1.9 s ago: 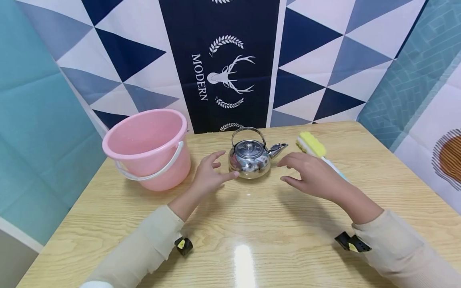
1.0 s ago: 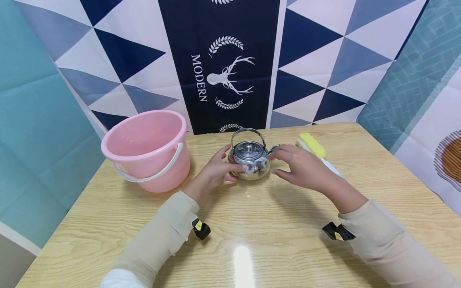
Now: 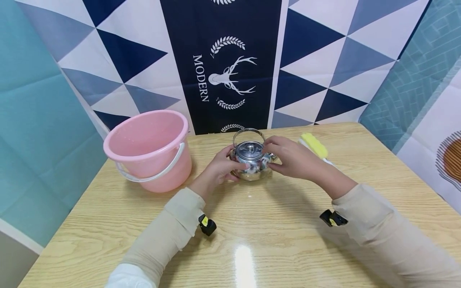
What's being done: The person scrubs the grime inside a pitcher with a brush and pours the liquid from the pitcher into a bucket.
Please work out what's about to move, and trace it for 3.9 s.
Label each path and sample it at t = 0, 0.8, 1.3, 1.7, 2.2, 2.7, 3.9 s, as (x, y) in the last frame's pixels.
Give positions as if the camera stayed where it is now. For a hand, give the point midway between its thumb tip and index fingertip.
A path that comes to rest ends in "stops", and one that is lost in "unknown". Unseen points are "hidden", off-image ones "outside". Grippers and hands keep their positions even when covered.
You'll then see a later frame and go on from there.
round steel teapot lid: (250, 150) (250, 150) (247, 151) (248, 151) (251, 149) (259, 154) (279, 188)
right hand: (273, 161) (262, 152) (257, 148) (256, 148) (258, 146) (267, 152) (286, 186)

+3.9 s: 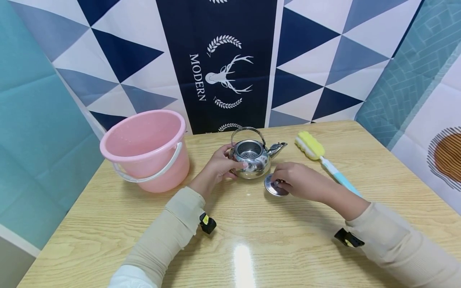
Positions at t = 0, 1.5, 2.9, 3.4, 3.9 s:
round steel teapot lid: (277, 186) (281, 196) stops
right hand: (283, 184) (282, 187) (257, 157) (262, 160) (260, 159)

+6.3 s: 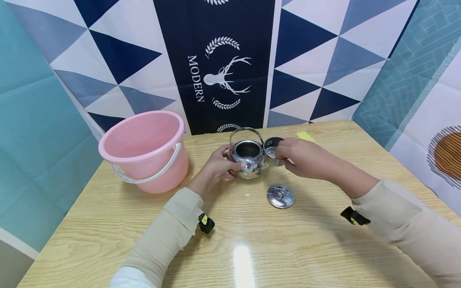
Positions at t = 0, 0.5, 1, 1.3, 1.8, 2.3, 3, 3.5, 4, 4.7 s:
perforated steel strainer basket: (274, 151) (286, 161) (292, 172) (294, 175) stops
yellow sponge brush with teal handle: (306, 137) (306, 137) (306, 137) (306, 137) (306, 137) (306, 137) (306, 137) (332, 170) (325, 166) (331, 143)
right hand: (289, 161) (301, 173) (308, 181) (310, 183) (310, 184) (315, 174) (344, 168) (342, 174) (334, 173) (336, 146)

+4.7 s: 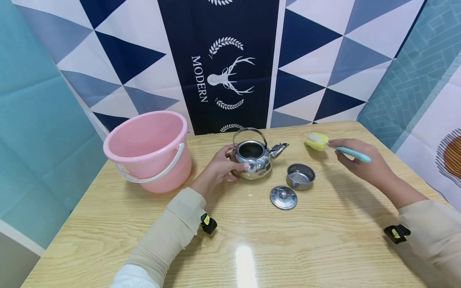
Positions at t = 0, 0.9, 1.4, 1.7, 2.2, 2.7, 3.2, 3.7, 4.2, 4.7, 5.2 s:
yellow sponge brush with teal handle: (336, 148) (354, 118) (352, 103) (331, 100) (295, 100) (272, 112) (256, 124) (252, 129) (259, 123) (250, 125) (250, 127)
right hand: (339, 148) (361, 111) (353, 94) (331, 93) (295, 96) (275, 107) (258, 122) (254, 128) (260, 123) (253, 127) (252, 127)

